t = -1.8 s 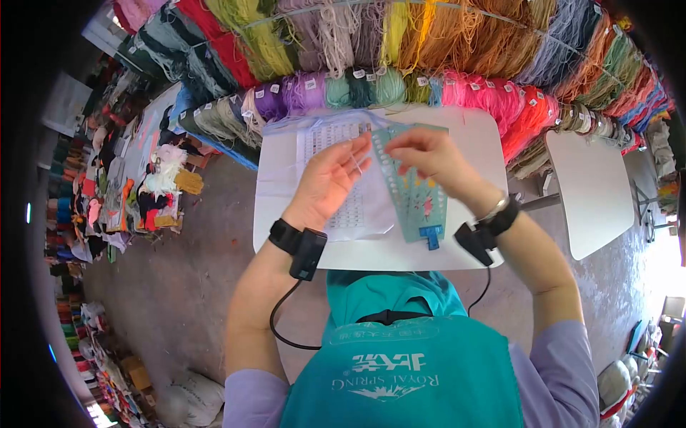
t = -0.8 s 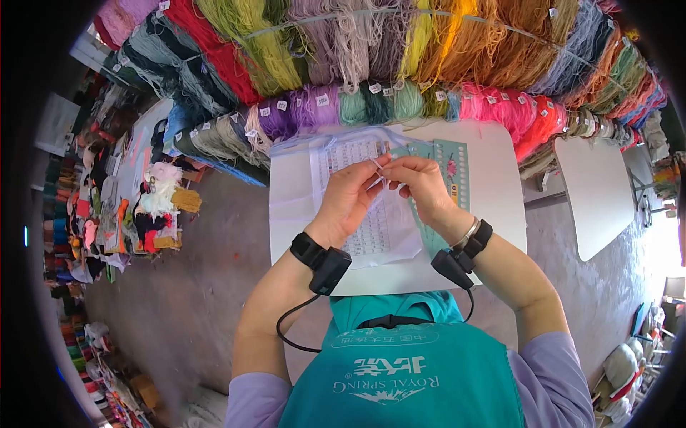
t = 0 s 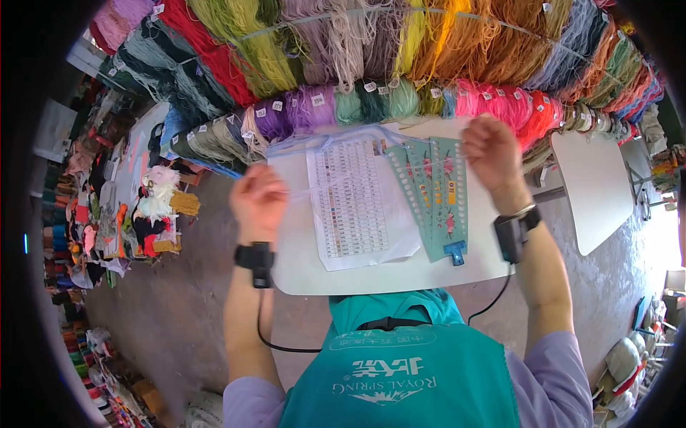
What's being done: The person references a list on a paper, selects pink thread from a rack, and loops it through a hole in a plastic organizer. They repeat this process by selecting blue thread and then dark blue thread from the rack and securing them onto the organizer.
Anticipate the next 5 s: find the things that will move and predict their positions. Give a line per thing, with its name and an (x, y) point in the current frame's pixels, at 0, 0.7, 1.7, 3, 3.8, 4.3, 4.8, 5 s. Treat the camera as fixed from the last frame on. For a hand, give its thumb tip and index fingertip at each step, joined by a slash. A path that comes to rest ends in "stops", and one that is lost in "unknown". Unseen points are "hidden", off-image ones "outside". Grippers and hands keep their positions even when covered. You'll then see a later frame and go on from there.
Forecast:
green plastic thread organizer: (435, 196) (435, 196) (434, 196) (434, 196) (432, 198) (447, 180) stops
lavender thread: (322, 188) (253, 198) (390, 163) (394, 153) (332, 163) (367, 167) (361, 163) (338, 152)
left hand: (250, 174)/(248, 177) (292, 165)/(302, 162) (396, 156)/(396, 156) (401, 152)/(399, 162) (289, 163)/(306, 157) (356, 144)/(383, 143) (336, 153)/(362, 150) (281, 154)/(300, 144)
right hand: (489, 118)/(489, 125) (449, 138)/(444, 136) (404, 152)/(408, 154) (397, 149)/(403, 147) (397, 155)/(402, 151) (371, 167)/(369, 166) (373, 164)/(373, 164) (404, 142)/(403, 143)

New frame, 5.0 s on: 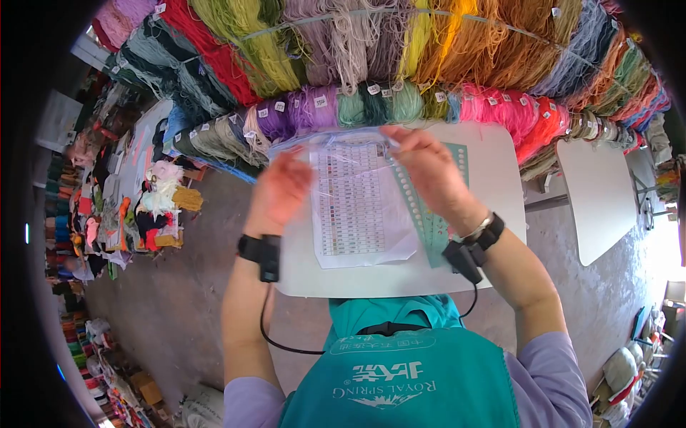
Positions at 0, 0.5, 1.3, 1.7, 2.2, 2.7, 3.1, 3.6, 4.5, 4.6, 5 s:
green plastic thread organizer: (429, 219) (429, 219) (440, 204) (440, 204) (441, 202) (438, 204) (437, 203) (433, 204) (439, 201) stops
lavender thread: (338, 156) (207, 213) (411, 164) (418, 151) (418, 152) (414, 152) (416, 149) (299, 167) (335, 162) (334, 158) (396, 158)
left hand: (281, 156)/(300, 146) (145, 208)/(147, 197) (408, 153)/(413, 155) (416, 151)/(418, 149) (416, 154)/(417, 156) (413, 157)/(417, 162) (412, 149)/(409, 157) (221, 170)/(227, 165) (247, 148)/(265, 138) (231, 158)/(244, 147) (378, 147)/(385, 145)
right hand: (404, 148)/(403, 150) (638, 158)/(636, 157) (424, 152)/(427, 157) (427, 150)/(428, 155) (424, 153)/(427, 157) (415, 150)/(424, 153) (417, 149)/(423, 150) (418, 156)/(423, 150) (571, 119)/(573, 132) (619, 137)/(619, 148) (504, 150)/(497, 132)

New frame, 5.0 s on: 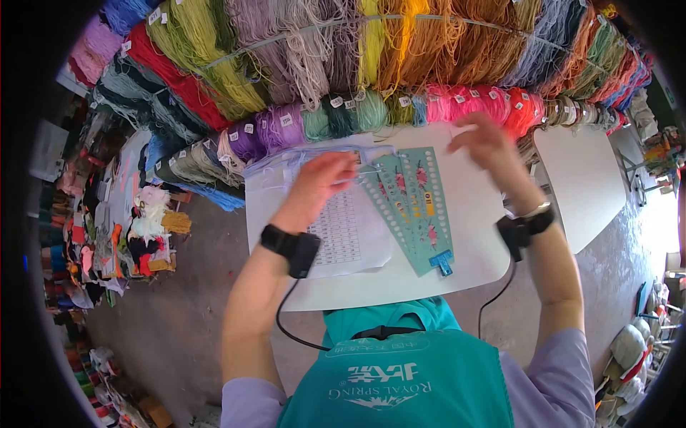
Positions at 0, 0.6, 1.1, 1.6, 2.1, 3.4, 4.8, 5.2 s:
printed paper list: (343, 219) (343, 219) (343, 219) (343, 219) (343, 219) (321, 219) (348, 233) (397, 246)
green plastic thread organizer: (414, 205) (416, 212) (415, 214) (416, 214) (418, 213) (406, 216) (419, 194) (438, 187)
lavender thread: (359, 169) (402, 165) (409, 162) (404, 157) (408, 157) (324, 177) stops
left hand: (341, 160)/(349, 157) (390, 157)/(395, 161) (406, 163)/(406, 159) (403, 156)/(404, 159) (409, 158)/(411, 165) (305, 228)/(300, 195) (330, 253)/(316, 199) (377, 272)/(350, 226)
right hand: (468, 149)/(459, 131) (415, 158)/(416, 160) (419, 159)/(419, 160) (413, 161)/(416, 160) (408, 151)/(414, 154) (395, 208)/(386, 196) (436, 246)/(420, 213) (469, 236)/(450, 210)

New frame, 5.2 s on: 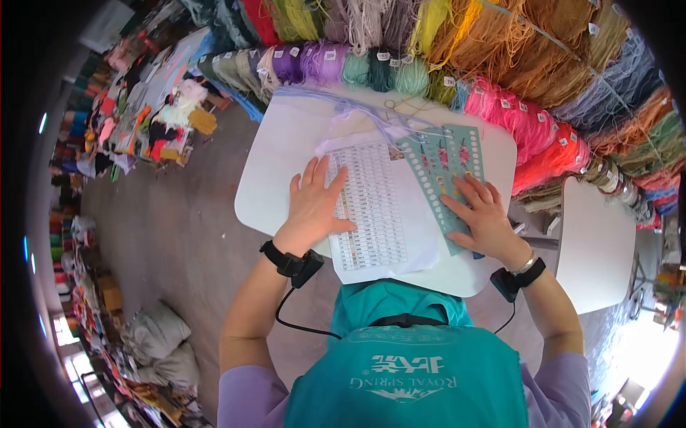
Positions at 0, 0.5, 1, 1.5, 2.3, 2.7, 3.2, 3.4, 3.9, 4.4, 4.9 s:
printed paper list: (377, 208) (383, 222) (374, 225) (383, 225) (405, 231) stops
green plastic thread organizer: (448, 177) (447, 182) (442, 183) (448, 181) (479, 198) stops
left hand: (349, 227)/(344, 170) (358, 227)/(344, 182) (355, 225)/(343, 184) (358, 231)/(356, 183) (363, 234)/(362, 182) (364, 235)/(361, 184) (366, 235)/(361, 184) (365, 235)/(362, 185) (365, 236)/(361, 185) (369, 237)/(361, 184) (369, 212)/(360, 164)

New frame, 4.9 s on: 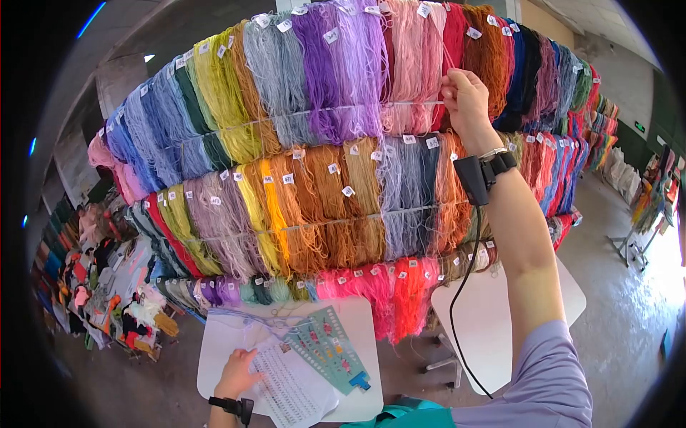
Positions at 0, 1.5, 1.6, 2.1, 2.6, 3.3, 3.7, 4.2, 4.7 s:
pink thread bunch: (448, 59) (384, 318) (384, 323) (386, 325) (385, 328) (330, 310) (342, 322) (352, 334) (368, 356)
pink thread strand: hidden hidden hidden (438, 96) (450, 80) (436, 320) (380, 347) (412, 400) outside
left hand: (266, 378)/(255, 352) (370, 288)/(392, 281) (371, 293)/(392, 286) (369, 292)/(386, 287) (364, 297)/(382, 293) (290, 267)/(315, 260) (315, 281)/(341, 286) (334, 293)/(356, 302) (361, 321)/(380, 326)
right hand: (449, 70)/(448, 71) (439, 110)/(443, 107) (435, 99)/(441, 98) (435, 94)/(435, 93) (456, 97)/(455, 97) (424, 409)/(423, 407) (382, 408)/(384, 406) outside (452, 427)/(452, 426)

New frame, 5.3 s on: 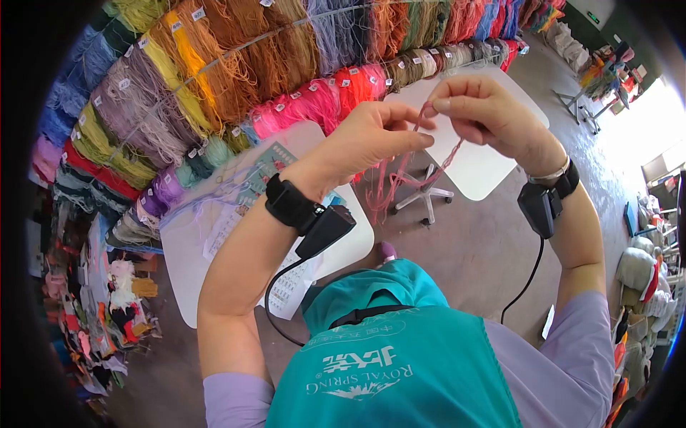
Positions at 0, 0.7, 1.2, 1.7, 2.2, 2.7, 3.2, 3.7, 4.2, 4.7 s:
pink thread bunch: (407, 150) (429, 52) (403, 39) (341, 48) (358, 77) (358, 82) (354, 79) (350, 78) (342, 83) (268, 126)
left hand: (423, 138)/(428, 133) (378, 150)/(385, 146) (354, 45)/(379, 50) (257, 28)/(276, 44) (290, 45)/(312, 58) (285, 53)/(304, 62) (285, 52)/(303, 61) (283, 53)/(301, 61) (273, 57)/(291, 72) (158, 134)/(165, 153)
right hand: (440, 104)/(431, 114) outside outside (429, 98)/(428, 100) outside unknown

